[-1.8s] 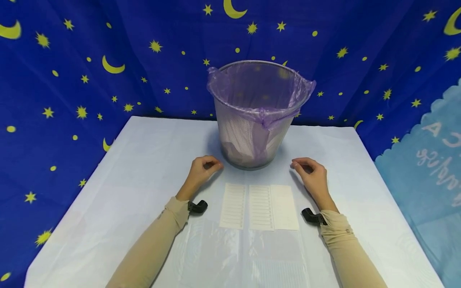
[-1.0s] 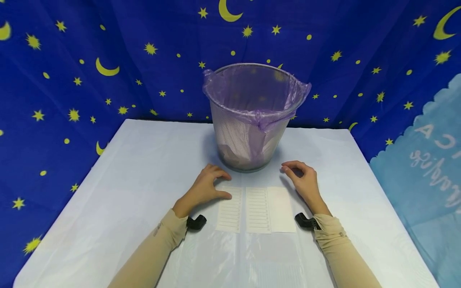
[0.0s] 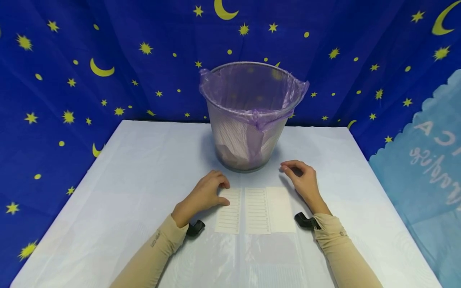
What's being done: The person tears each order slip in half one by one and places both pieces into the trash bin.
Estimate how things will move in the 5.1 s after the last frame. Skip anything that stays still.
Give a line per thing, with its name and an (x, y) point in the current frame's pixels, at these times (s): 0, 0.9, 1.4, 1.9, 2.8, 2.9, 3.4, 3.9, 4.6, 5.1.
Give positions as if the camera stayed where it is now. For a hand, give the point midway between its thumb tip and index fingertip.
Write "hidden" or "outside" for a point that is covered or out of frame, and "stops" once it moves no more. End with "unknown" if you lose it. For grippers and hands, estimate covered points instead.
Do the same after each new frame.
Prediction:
white lined order slip: (228, 210) (228, 209) (229, 212) (224, 207) (222, 179) (222, 178) (224, 178) (233, 179) (246, 188) (250, 193)
left hand: (227, 197) (230, 194) (227, 194) (218, 188) (204, 167) (204, 166) (206, 166) (214, 171) (226, 181) (233, 188)
right hand: (281, 167) (281, 166) (281, 166) (281, 167) (281, 167) (281, 167) (281, 167) (280, 166) (262, 177) (255, 184)

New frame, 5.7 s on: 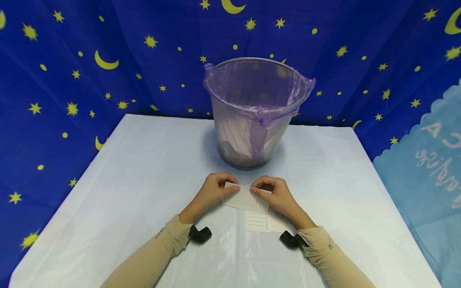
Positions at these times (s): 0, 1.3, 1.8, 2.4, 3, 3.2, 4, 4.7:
white lined order slip: (247, 199) (243, 207) (243, 207) (243, 207) (243, 207) (244, 205) (245, 191) (253, 170)
left hand: (238, 187) (242, 195) (242, 194) (242, 195) (242, 194) (243, 193) (243, 180) (251, 157)
right hand: (250, 190) (244, 197) (244, 195) (244, 196) (244, 195) (244, 194) (245, 182) (255, 160)

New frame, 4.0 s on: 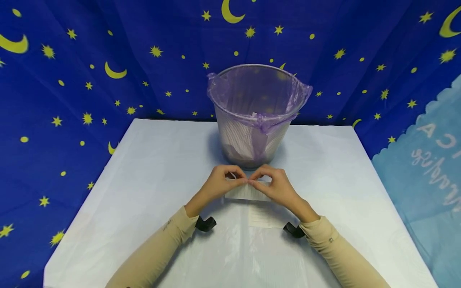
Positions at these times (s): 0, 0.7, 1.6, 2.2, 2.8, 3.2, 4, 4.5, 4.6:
white lined order slip: (248, 191) (255, 173) (261, 150) (266, 132) (266, 107) (266, 97) (265, 90) (263, 84) (263, 82)
left hand: (245, 181) (252, 161) (259, 135) (264, 115) (265, 87) (264, 79) (264, 70) (261, 63) (261, 61)
right hand: (248, 182) (256, 163) (263, 137) (268, 115) (268, 89) (268, 80) (267, 70) (265, 64) (264, 62)

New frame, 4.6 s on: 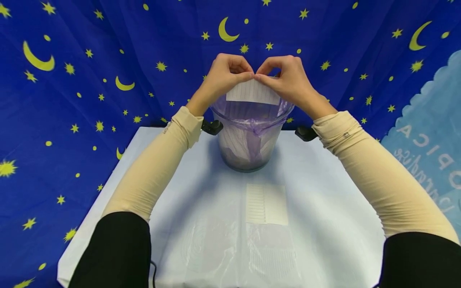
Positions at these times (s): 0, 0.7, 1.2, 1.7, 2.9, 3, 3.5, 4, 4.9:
white lined order slip: (254, 91) (252, 87) (253, 88) (254, 91) (237, 100) (236, 99) (230, 94) (225, 89) hidden
white lined half slip: hidden hidden hidden hidden (271, 83) (271, 82) (280, 83) (285, 82) hidden
left hand: (251, 74) (251, 72) (251, 73) (249, 80) (243, 86) (242, 86) (235, 78) (228, 72) (210, 78)
right hand: (254, 75) (253, 72) (255, 72) (254, 75) (260, 62) (262, 63) (274, 63) (280, 62) (295, 72)

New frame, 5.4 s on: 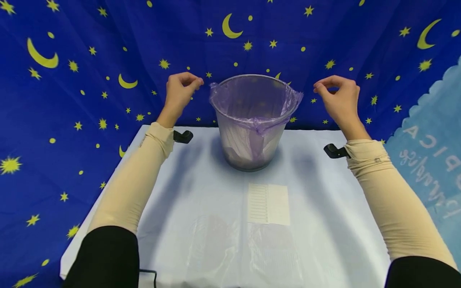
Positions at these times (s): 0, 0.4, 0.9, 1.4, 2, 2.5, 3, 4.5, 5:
left hand: (200, 80) (199, 96) (202, 115) (207, 131) (210, 147) (214, 154) (215, 156) (216, 159) (218, 161)
right hand: (314, 82) (313, 103) (305, 127) (301, 143) (296, 156) (299, 163) (299, 163) (297, 166) (291, 168)

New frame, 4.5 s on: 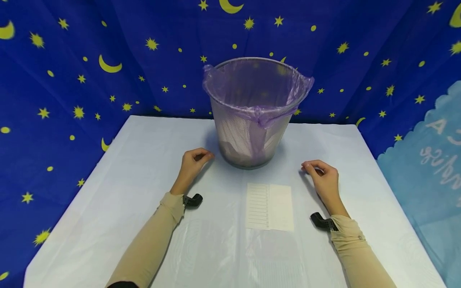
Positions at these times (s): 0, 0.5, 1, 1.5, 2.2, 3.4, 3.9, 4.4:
left hand: (211, 155) (214, 157) (220, 163) (227, 168) (232, 172) (242, 181) (248, 187) (249, 192)
right hand: (303, 164) (297, 167) (292, 170) (287, 172) (281, 174) (269, 181) stops

